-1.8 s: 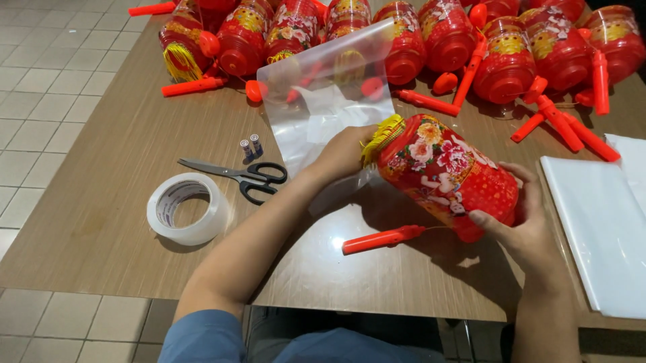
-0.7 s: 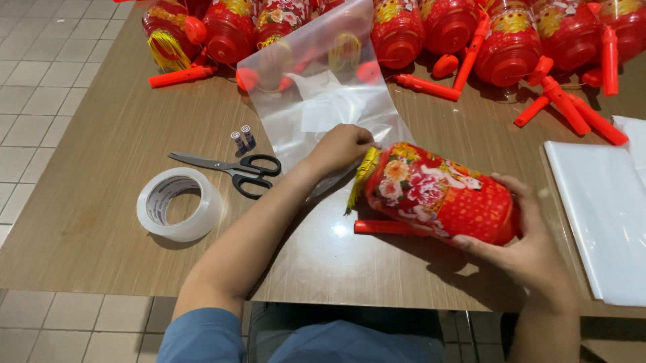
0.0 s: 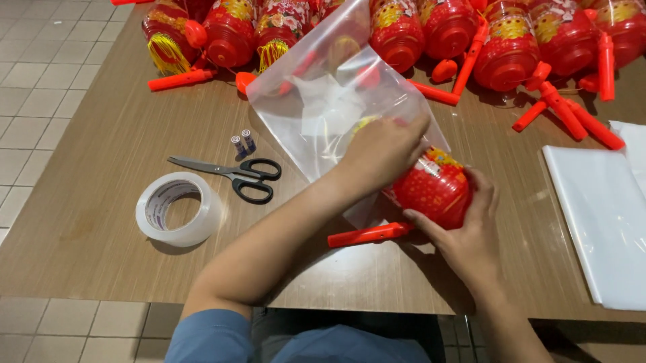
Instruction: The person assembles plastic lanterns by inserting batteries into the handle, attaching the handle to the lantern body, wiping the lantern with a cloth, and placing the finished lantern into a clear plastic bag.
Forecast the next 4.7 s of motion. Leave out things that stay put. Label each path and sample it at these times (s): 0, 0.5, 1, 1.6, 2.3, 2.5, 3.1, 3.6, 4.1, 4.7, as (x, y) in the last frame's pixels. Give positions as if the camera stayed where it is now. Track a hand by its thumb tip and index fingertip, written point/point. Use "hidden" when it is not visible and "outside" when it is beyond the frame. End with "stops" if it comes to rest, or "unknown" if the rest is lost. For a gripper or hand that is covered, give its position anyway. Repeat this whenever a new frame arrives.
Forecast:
red floral plastic lantern with yellow tassel: (416, 176) (378, 154) (353, 133) (344, 110) (344, 113) (344, 113) (344, 113) (344, 113) (344, 113) (335, 122)
red plastic lantern handle: (368, 235) (368, 235) hidden hidden (327, 231) (327, 274) (419, 188) (419, 156) (409, 187) (378, 134)
clear plastic bag: (338, 106) (347, 112) (353, 110) (350, 103) (356, 113) (354, 110) stops
left hand: (424, 145)/(416, 131) (431, 163)/(439, 148) (449, 192)/(446, 183) (454, 171)/(455, 163) (426, 172)/(428, 164) (416, 173)/(424, 164) (423, 145)/(432, 134) (426, 172)/(430, 163) (425, 184)/(427, 177) (427, 206)/(431, 195)
right hand: (409, 220)/(463, 169) (400, 215)/(432, 178) (394, 206)/(392, 206) (385, 202)/(390, 198) (328, 250)/(330, 243) (346, 261)/(336, 247) (415, 221)/(407, 199) (416, 184)/(423, 170) (394, 193)/(396, 192) (367, 181)/(377, 164)

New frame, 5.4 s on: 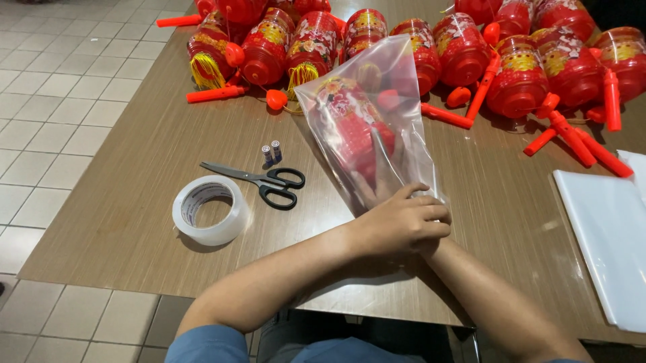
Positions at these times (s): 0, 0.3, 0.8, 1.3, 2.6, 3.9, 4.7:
red plastic lantern handle: hidden hidden hidden hidden (395, 183) (390, 178) (386, 146)
clear plastic bag: (368, 131) (370, 135) (378, 146) (374, 138) (376, 159) (370, 160) (369, 158)
left hand: (438, 232)/(442, 233) (445, 237)/(444, 237) (459, 257)/(456, 252) (414, 234)/(413, 188) (338, 188)/(329, 164) (345, 176)/(349, 151) (352, 185)/(353, 157)
right hand: (358, 180)/(375, 147) (353, 175)/(376, 133) (351, 177)/(377, 128) (368, 187)/(388, 135) (373, 206)/(387, 152) (372, 186)/(383, 159) (365, 143)/(372, 156)

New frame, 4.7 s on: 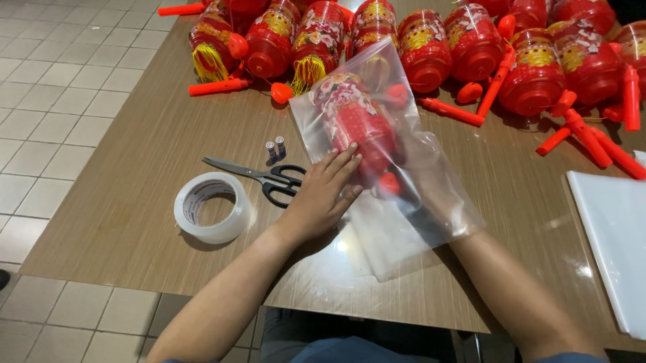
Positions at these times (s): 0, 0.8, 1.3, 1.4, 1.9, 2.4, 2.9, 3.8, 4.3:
red floral plastic lantern with yellow tassel: (353, 123) (353, 123) (353, 123) (353, 123) (353, 123) (359, 125) (375, 161) (394, 146) (394, 146)
red plastic lantern handle: (396, 146) (415, 168) (427, 181) stops
clear plastic bag: (378, 159) (379, 159) (381, 160) (380, 158) (387, 155) (387, 155) (397, 192) (404, 201) (406, 199)
left hand: (360, 188)/(361, 157) (361, 188)/(362, 157) (355, 187)/(366, 165) (354, 186)/(364, 165) (340, 163)/(346, 146) (377, 133)/(378, 113) (416, 115)/(397, 121) (434, 73)/(429, 74) (439, 66)/(433, 71)
right hand: (375, 145)/(382, 157) (362, 152)/(367, 169) (420, 246)/(408, 240) (446, 264)/(428, 256) (531, 140)/(523, 166) (459, 182)/(455, 194) (464, 253)/(454, 242) (470, 276)/(472, 302) (472, 267)/(485, 299)

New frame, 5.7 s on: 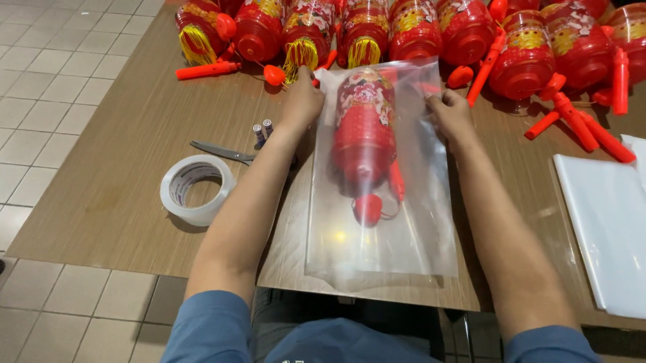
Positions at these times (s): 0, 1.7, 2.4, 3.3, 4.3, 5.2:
roll of clear tape: (198, 190) (198, 190) (198, 190) (198, 183) (272, 184) (281, 193)
left hand: (324, 91)/(314, 81) (391, 252)/(392, 247) (191, 207)/(188, 203) (172, 202)/(172, 197) (244, 208)/(239, 202) (257, 192)/(258, 195)
right hand: (430, 97)/(430, 102) (407, 210)/(412, 201) (384, 358)/(350, 336) (190, 225)/(187, 192) (275, 229)/(279, 220) (276, 236)/(283, 225)

